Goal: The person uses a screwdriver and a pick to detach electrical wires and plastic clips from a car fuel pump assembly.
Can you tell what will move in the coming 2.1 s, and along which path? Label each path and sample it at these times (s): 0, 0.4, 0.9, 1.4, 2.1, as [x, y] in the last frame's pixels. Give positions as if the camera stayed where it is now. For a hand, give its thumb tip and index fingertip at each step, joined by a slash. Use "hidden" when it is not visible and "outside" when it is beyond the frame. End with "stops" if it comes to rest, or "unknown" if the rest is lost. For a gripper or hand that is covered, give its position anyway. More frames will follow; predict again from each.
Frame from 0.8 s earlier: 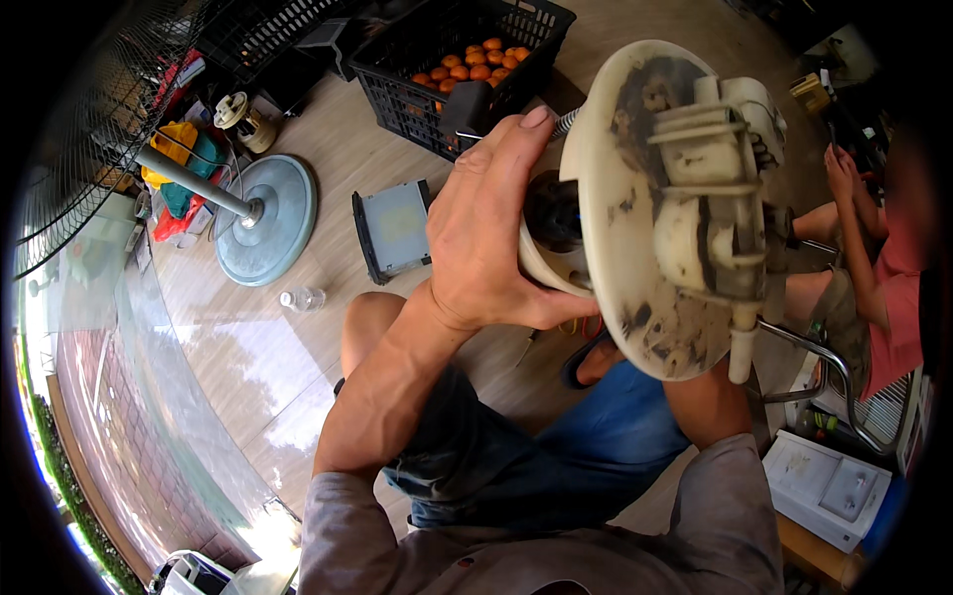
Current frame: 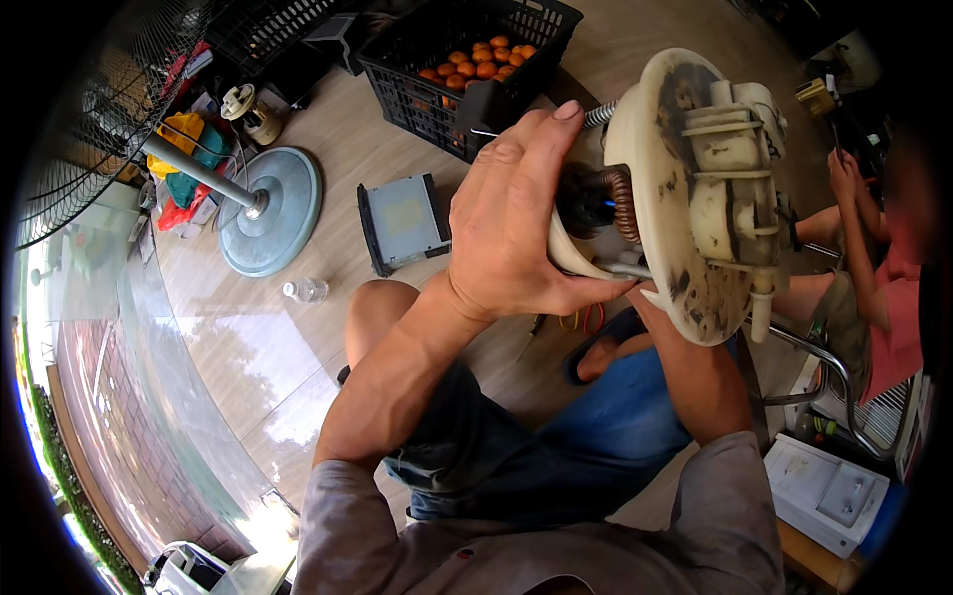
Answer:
cream plastic fuel pump assembly: [643, 196] [642, 207] [654, 219] [646, 207] [555, 110]
left hand: [619, 268]/[568, 115] [621, 272]/[568, 121] [619, 242]/[560, 124] [617, 244]/[560, 122] [611, 203]/[484, 88]
right hand: [645, 141]/[611, 128] [657, 146]/[620, 129] [667, 152]/[629, 135] [643, 147]/[604, 133] [599, 152]/[556, 146]

